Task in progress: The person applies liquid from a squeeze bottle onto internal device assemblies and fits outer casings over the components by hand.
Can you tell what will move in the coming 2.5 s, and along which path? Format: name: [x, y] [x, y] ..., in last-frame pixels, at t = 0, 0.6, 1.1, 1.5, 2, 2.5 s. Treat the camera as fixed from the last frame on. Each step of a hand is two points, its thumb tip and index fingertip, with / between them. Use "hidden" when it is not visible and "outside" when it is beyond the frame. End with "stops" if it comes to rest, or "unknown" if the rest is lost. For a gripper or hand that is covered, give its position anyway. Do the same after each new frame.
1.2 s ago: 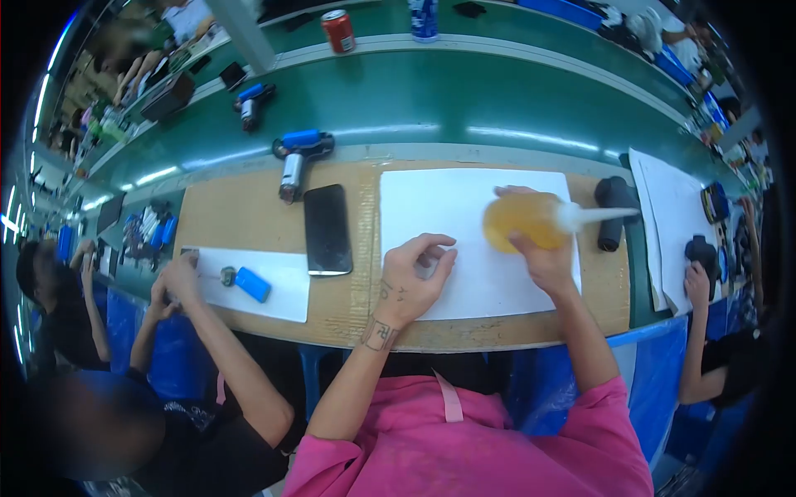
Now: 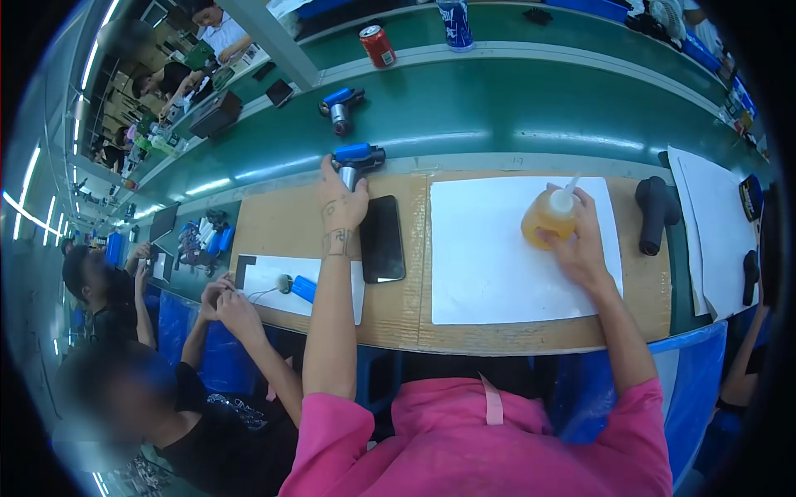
squeeze bottle of amber liquid: [550, 220] [559, 214] [559, 216] [584, 210] [599, 312] [588, 310]
motor assembly with blue battery: [354, 162] [333, 175] [330, 184] stops
motor assembly with blue battery: [340, 107] [340, 107] [382, 90] [477, 195] [496, 295] [482, 297]
left hand: [359, 180]/[324, 158] [340, 192]/[309, 169] [405, 110]/[378, 91] [469, 237]/[473, 191] [460, 299]/[457, 263] [459, 296]/[457, 268]
right hand: [544, 232]/[549, 198] [559, 229]/[566, 194] [556, 230]/[561, 184] [565, 227]/[567, 201] [589, 327]/[581, 280] [579, 336]/[586, 284]

